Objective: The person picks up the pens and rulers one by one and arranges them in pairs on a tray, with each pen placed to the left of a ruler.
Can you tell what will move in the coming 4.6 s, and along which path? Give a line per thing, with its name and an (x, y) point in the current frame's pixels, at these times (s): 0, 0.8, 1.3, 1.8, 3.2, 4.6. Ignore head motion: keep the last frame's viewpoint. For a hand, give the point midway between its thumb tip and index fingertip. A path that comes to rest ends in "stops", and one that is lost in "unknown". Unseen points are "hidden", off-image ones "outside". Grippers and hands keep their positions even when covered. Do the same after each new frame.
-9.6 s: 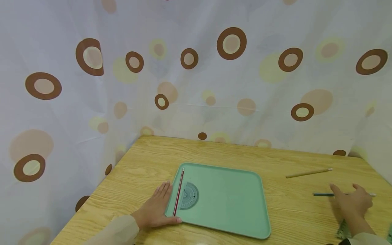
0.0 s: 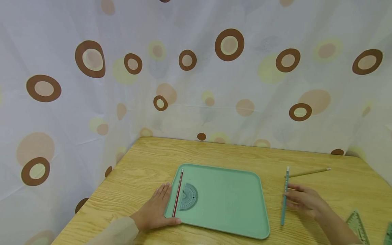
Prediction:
blue pencil: hidden (276, 196) (267, 196) (258, 196) (237, 197) (213, 196)

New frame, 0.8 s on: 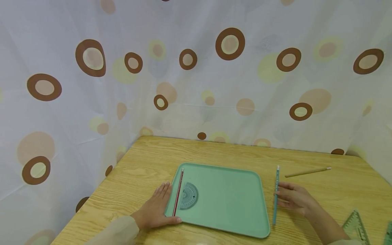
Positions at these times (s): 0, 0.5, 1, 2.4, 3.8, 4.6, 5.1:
blue pencil: (276, 195) (267, 196) (259, 195) (237, 197) (213, 196) (208, 194) (207, 195)
right hand: (276, 186) (269, 185) (260, 185) (240, 185) (218, 186) (214, 185) (212, 186)

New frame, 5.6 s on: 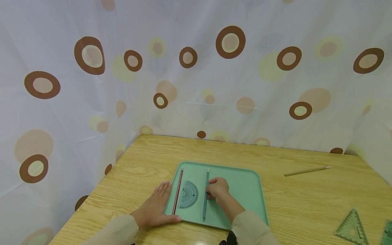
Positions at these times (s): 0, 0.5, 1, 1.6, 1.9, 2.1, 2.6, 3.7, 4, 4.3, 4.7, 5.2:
right hand: (211, 185) (212, 186) (211, 185) (220, 178) (224, 178) (228, 180) (237, 182) (258, 184) (263, 184) (268, 184) (272, 185) (281, 186)

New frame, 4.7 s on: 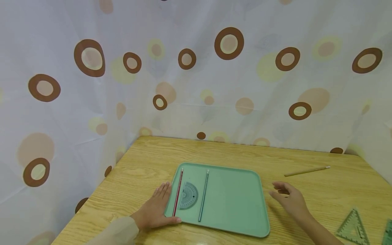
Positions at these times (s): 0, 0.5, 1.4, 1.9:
right hand: (272, 185) (281, 187) (304, 195) (313, 195)

